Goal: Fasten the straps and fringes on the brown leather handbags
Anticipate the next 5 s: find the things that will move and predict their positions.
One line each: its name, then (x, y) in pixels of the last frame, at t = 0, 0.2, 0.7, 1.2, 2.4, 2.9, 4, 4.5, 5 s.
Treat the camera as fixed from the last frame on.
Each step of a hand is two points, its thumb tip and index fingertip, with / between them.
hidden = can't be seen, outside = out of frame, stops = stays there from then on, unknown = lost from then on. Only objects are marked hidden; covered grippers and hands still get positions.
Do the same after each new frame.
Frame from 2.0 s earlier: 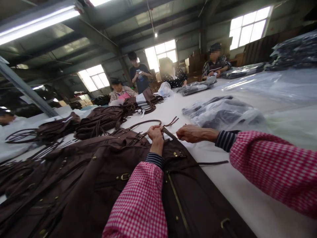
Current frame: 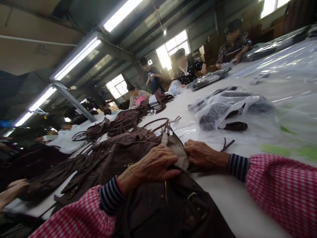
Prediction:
brown leather handbag with beige lining: (171, 195) (161, 195) (181, 191) (184, 193) (190, 171) (190, 176) (192, 186) stops
small green tag: (275, 150) (275, 150) (275, 150) (275, 150) (275, 150) (275, 150) (278, 148) (268, 148) (188, 152)
left hand: (177, 170)/(168, 167) (166, 172)/(157, 175) (182, 164)/(175, 165) (172, 175)/(161, 177) (176, 153)/(180, 156) (185, 163)/(187, 163) (184, 169)/(187, 172) (183, 167)/(185, 172) (188, 174)/(191, 171)
right hand: (190, 157)/(188, 158) (197, 154)/(194, 156) (186, 156)/(190, 161) (209, 158)/(209, 164) (180, 149)/(181, 150) (194, 165)/(190, 162) (278, 151)/(271, 143) (277, 151)/(286, 152) (189, 155)/(188, 149)

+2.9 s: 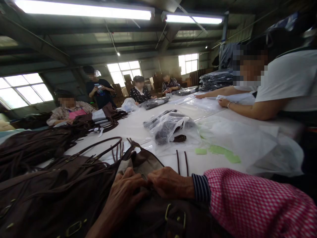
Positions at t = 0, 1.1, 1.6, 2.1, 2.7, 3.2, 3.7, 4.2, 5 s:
brown leather handbag with beige lining: (154, 205) (157, 218) (158, 218) (158, 219) (158, 215) (157, 217) (155, 198) (156, 193) (155, 205)
small green tag: (201, 151) (203, 152) (200, 154) (149, 174) (144, 177) (144, 179) hidden hidden hidden
left hand: (146, 190)/(149, 189) (146, 199)/(150, 202) (145, 197)/(147, 203) (151, 203)/(155, 198) (148, 201)/(153, 198) (147, 195)/(149, 202) (143, 188)/(147, 195) (145, 184)/(147, 188) (144, 170)/(144, 176)
right hand: (156, 189)/(152, 186) (205, 154)/(201, 149) (205, 154)/(208, 154) (151, 178)/(149, 171) (147, 185)/(149, 182) (149, 182)/(150, 181) (149, 184)/(149, 185) (148, 188)/(147, 190) (210, 149)/(211, 152)

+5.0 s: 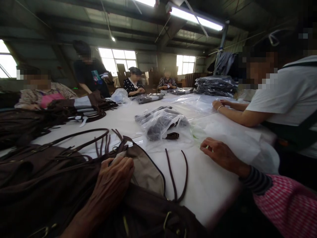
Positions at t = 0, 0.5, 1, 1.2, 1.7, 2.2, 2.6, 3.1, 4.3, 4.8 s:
brown leather handbag with beige lining: (141, 205) (141, 209) (140, 217) (140, 220) (142, 220) (141, 228) (142, 222) (138, 214) (143, 220) (143, 220)
bundled brown strap with metal clasps: (172, 136) (172, 136) (172, 136) (172, 136) (172, 136) (172, 136) (172, 136) (168, 138) (164, 164) (164, 164)
left hand: (132, 167)/(130, 173) (131, 166)/(131, 173) (133, 166)/(131, 173) (130, 167)/(129, 173) (129, 167)/(127, 173) (124, 170)/(122, 176) (125, 168)/(124, 174) stops
right hand: (201, 148)/(202, 151) (202, 167)/(210, 172) (199, 167)/(204, 169) (193, 160)/(194, 157) (184, 155)/(184, 158) (152, 175)/(155, 178) (151, 171)/(152, 174) (171, 140)/(172, 143) (182, 161)/(186, 167) (163, 150)/(166, 154)

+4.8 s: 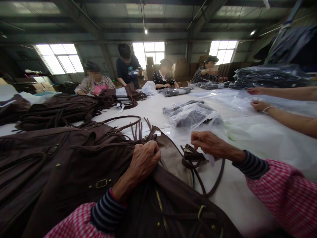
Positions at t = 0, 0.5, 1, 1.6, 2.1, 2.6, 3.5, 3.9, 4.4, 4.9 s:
brown leather handbag with beige lining: (171, 198) (171, 200) (172, 198) (172, 198) (172, 196) (172, 203) stops
bundled brown strap with metal clasps: (194, 156) (194, 156) (197, 156) (196, 156) (193, 156) (191, 170) (185, 172) (187, 173) (188, 174) (187, 169)
right hand: (193, 143)/(196, 147) (193, 139)/(195, 142) (199, 140)/(199, 143) (191, 143)/(192, 145) (184, 145)/(187, 147) (181, 153)/(188, 157) (171, 156)/(177, 161) (173, 155)/(178, 160) (172, 156)/(177, 161) (171, 159)/(175, 162)

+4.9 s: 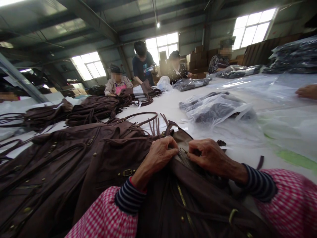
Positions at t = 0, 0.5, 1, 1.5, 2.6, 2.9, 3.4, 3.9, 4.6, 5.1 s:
brown leather handbag with beige lining: (193, 198) (179, 170) (176, 165) (185, 162) (177, 166) (187, 190) (192, 199) (189, 191) (180, 182) (191, 195)
bundled brown strap with metal clasps: (211, 165) (217, 144) (216, 146) (215, 144) (194, 157) (207, 165) (210, 167) (204, 165) (201, 164) (200, 164)
left hand: (177, 150)/(178, 150) (175, 152)/(181, 151) (174, 145)/(172, 143) (180, 152)/(182, 142) (181, 144)/(179, 147) (185, 143)/(183, 147) (184, 144)/(184, 148) (183, 145)/(183, 150) (185, 148)/(185, 150) (180, 144)/(182, 148)
right hand: (191, 153)/(196, 157) (190, 154)/(192, 156) (179, 150)/(176, 148) (180, 146)/(186, 150) (184, 134)/(188, 140) (185, 137)/(189, 142) (183, 143)/(186, 147) (182, 145)/(188, 153) unknown

